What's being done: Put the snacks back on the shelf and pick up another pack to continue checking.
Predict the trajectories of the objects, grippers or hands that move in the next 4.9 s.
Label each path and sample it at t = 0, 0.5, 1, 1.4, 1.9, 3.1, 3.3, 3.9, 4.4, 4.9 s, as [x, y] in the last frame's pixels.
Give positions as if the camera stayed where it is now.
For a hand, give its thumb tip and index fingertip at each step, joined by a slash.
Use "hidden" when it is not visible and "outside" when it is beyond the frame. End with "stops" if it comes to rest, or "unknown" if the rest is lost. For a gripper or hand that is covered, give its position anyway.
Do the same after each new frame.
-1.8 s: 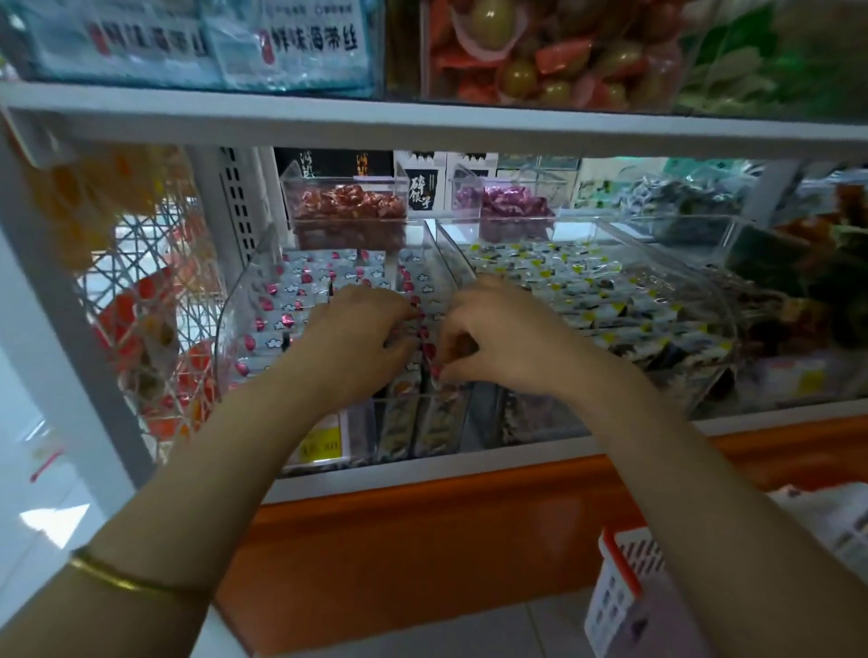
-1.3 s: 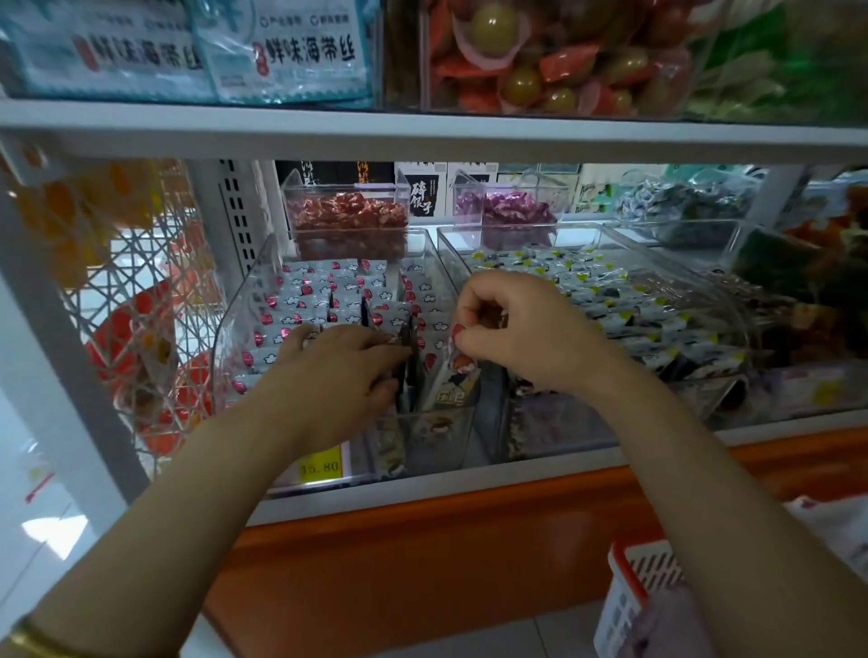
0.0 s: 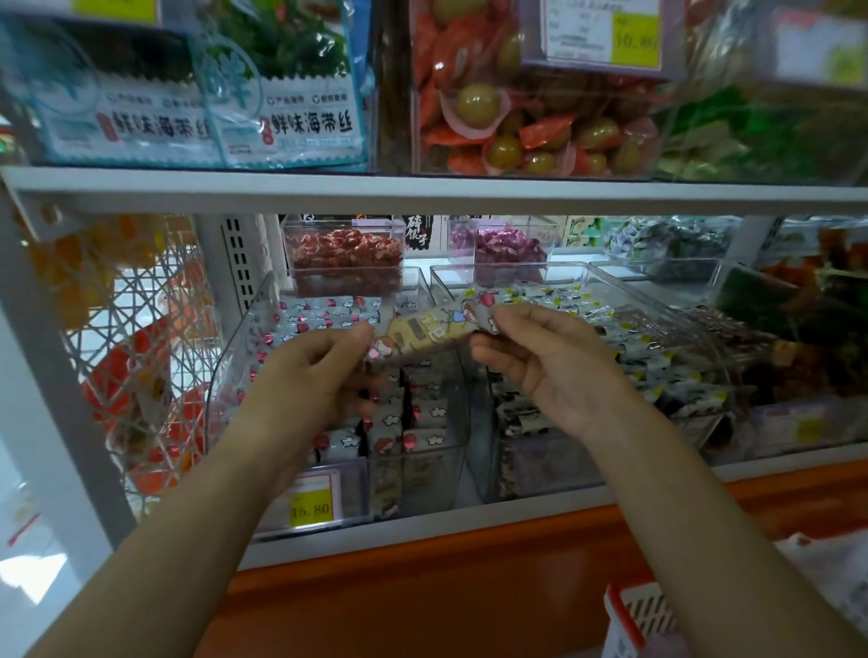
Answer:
small cartoon-printed snack pack: [431, 328] [428, 324] [422, 326] [432, 350] [424, 374] [474, 355] [446, 395] [424, 458] stops
small cartoon-printed snack pack: hidden hidden hidden hidden hidden hidden hidden hidden [432, 400] [438, 356]
left hand: [370, 324]/[386, 346] [377, 353]/[390, 322] [383, 354]/[386, 307] [390, 350]/[396, 313] [389, 344]/[391, 371] [426, 402]/[417, 396] [417, 383]/[413, 385] [399, 361]/[404, 362] [390, 356]/[403, 362] [383, 343]/[395, 337]
right hand: [490, 313]/[482, 320] [493, 327]/[494, 324] [482, 312]/[480, 327] [467, 326]/[465, 332] [453, 337]/[455, 350] [488, 323]/[502, 310] [438, 381]/[457, 350] [439, 370]/[425, 366] [417, 366]/[421, 359] [448, 293]/[451, 301]

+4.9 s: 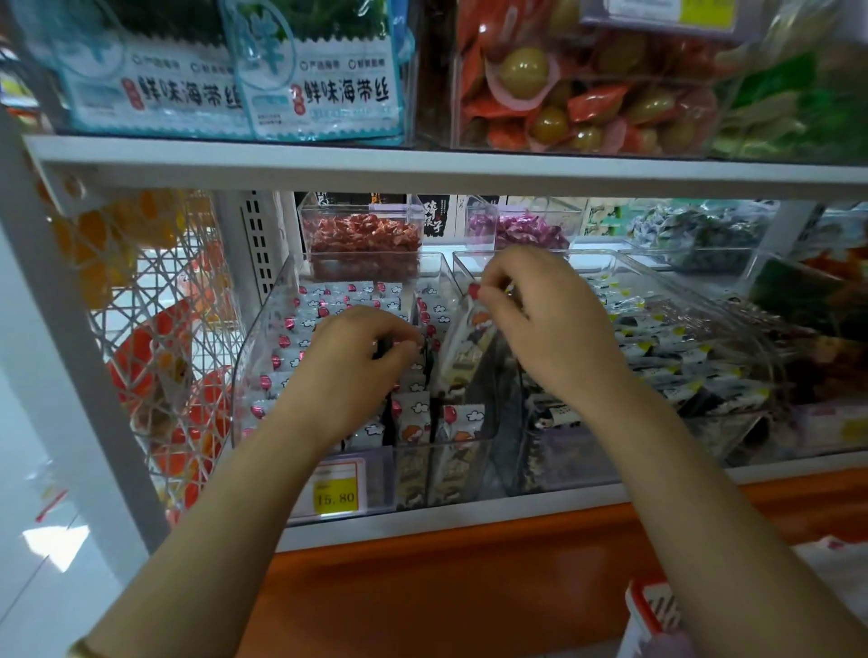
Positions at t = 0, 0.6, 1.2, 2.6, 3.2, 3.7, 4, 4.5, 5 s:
small cartoon-printed snack pack: [467, 345] [462, 319] [452, 307] [450, 360] [458, 349] [445, 309] [490, 335] [454, 398] [462, 398]
left hand: [410, 329]/[421, 324] [391, 310]/[409, 325] [393, 329]/[409, 313] [417, 337]/[409, 356] [417, 338]/[422, 288] [397, 309]/[410, 314] [415, 347]/[421, 335] [414, 373]/[426, 345] [412, 363]/[423, 344]
right hand: [479, 279]/[482, 287] [523, 292]/[512, 306] [516, 322]/[510, 302] [482, 322]/[481, 352] [491, 327]/[487, 339] [495, 336]/[487, 283] [493, 309]/[501, 282] [450, 377]/[473, 416] [438, 348]/[435, 342]

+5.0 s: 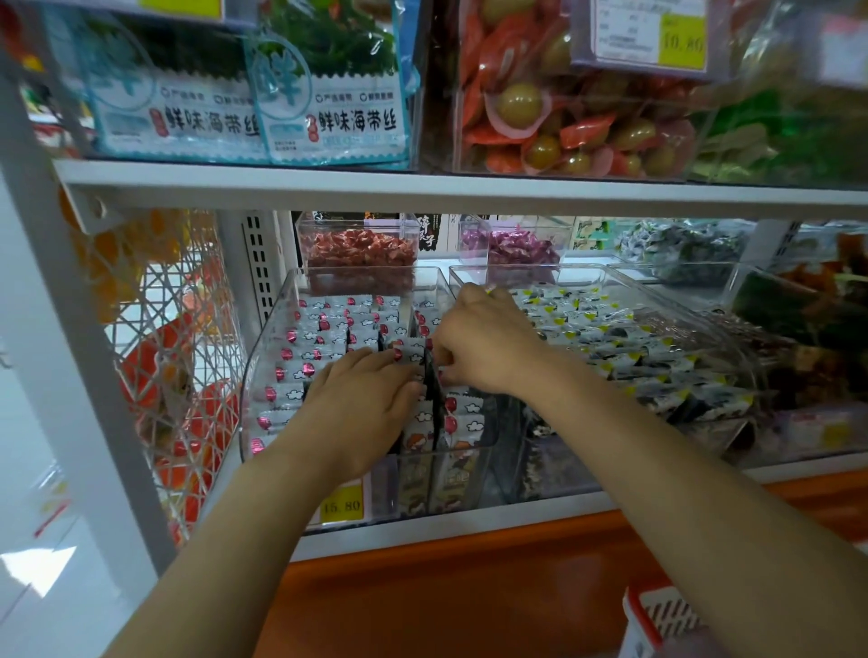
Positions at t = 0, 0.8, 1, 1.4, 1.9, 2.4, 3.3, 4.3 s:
small cartoon-printed snack pack: [453, 381] [466, 330] [455, 315] [450, 316] [469, 315] [459, 324] [463, 368] [476, 366]
left hand: [415, 373]/[424, 355] [408, 328]/[425, 325] [390, 320]/[411, 327] [380, 306]/[383, 324] [413, 349]/[432, 319] [418, 340]/[420, 299] [431, 339]/[420, 366] [438, 351]/[448, 321]
right hand: [438, 359]/[435, 354] [521, 298]/[517, 308] [512, 314]/[508, 306] [513, 324]/[511, 315] [529, 317]/[530, 303] [514, 312]/[510, 313] [480, 329]/[484, 346] [509, 335]/[500, 345]

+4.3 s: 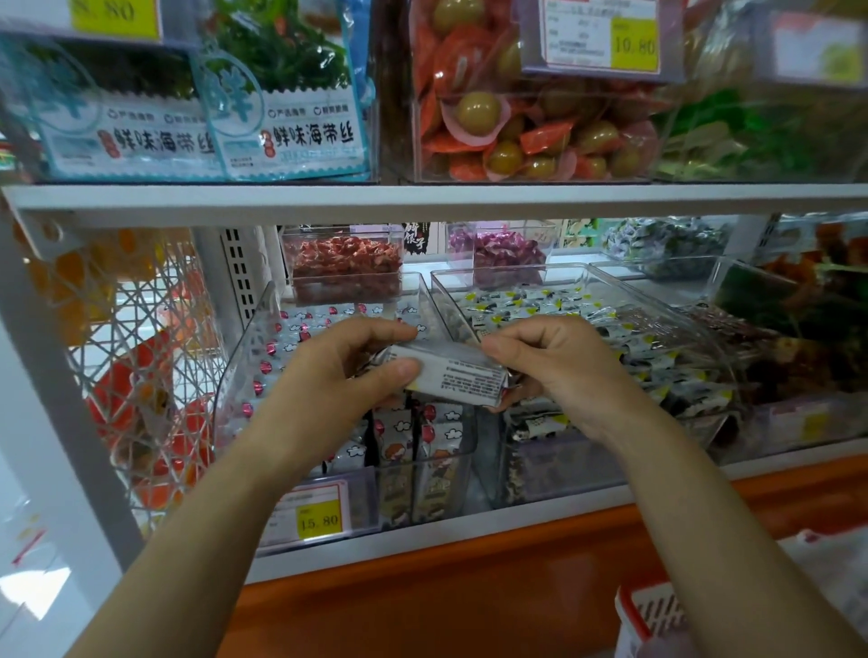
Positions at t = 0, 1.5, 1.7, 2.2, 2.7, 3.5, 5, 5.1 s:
small cartoon-printed snack pack: [448, 374] [440, 392] [436, 396] [436, 396] hidden hidden hidden hidden
small cartoon-printed snack pack: hidden hidden hidden [425, 372] [448, 323] [422, 327] [447, 367] [438, 372]
left hand: [410, 361]/[419, 330] [390, 399]/[427, 398] [369, 388]/[404, 387] [360, 376]/[391, 371] [372, 345]/[377, 315] [354, 335]/[355, 339] [414, 352]/[409, 349] [410, 351]/[408, 362]
right hand: [481, 342]/[472, 353] [417, 380]/[420, 362] [432, 373]/[425, 379] [415, 343]/[409, 345] [491, 276]/[495, 285] [477, 334]/[472, 310] [471, 322]/[470, 343] [460, 329]/[461, 347]

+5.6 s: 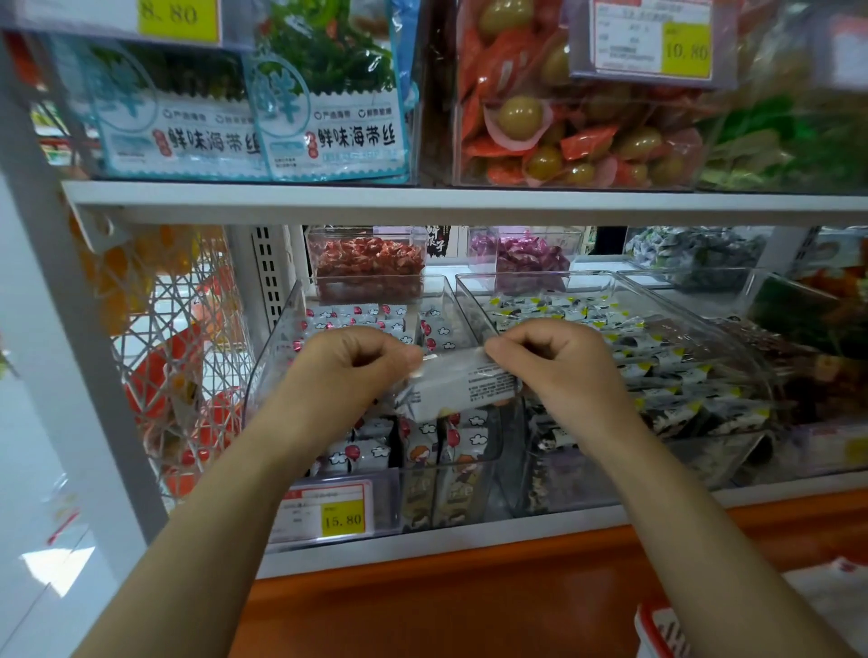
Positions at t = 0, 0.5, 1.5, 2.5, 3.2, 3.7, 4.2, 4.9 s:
small cartoon-printed snack pack: [456, 383] [469, 370] [504, 324] [485, 337] [487, 352] [452, 388] [464, 396] [464, 396]
left hand: [422, 347]/[425, 369] [428, 359]/[442, 328] [456, 379]/[459, 362] [440, 383]/[458, 380] [462, 407]/[451, 383] [452, 409]/[447, 391] [446, 406]/[460, 376] [432, 387]/[451, 359]
right hand: [484, 338]/[480, 356] [504, 342]/[494, 362] [538, 301]/[535, 306] [475, 307]/[494, 283] [476, 319]/[490, 305] [440, 394]/[458, 398] [443, 348]/[446, 358] [485, 290]/[489, 293]

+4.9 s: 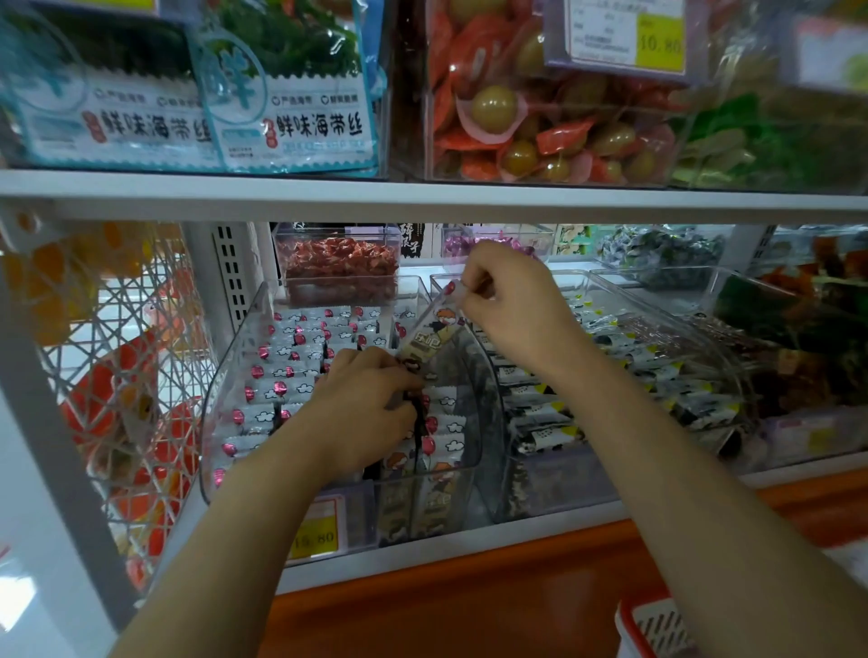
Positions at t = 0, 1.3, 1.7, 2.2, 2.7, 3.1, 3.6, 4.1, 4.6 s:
small cartoon-printed snack pack: [434, 330] [450, 324] [451, 334] [464, 351] [465, 370] [456, 366] [468, 322] [437, 335] [431, 377]
left hand: [407, 392]/[427, 362] [375, 314]/[388, 334] [401, 334]/[402, 314] [420, 351]/[422, 321] [433, 349]/[417, 359] [419, 328]/[413, 356] [403, 333]/[407, 328] [413, 392]/[425, 383] [385, 379]/[397, 374]
right hand: [460, 290]/[465, 293] [511, 329]/[508, 321] [499, 323]/[496, 311] [498, 324]/[492, 329] [487, 330]/[487, 351] [485, 326]/[482, 348] [500, 316]/[504, 300] [417, 318]/[421, 287] [433, 364]/[427, 369]

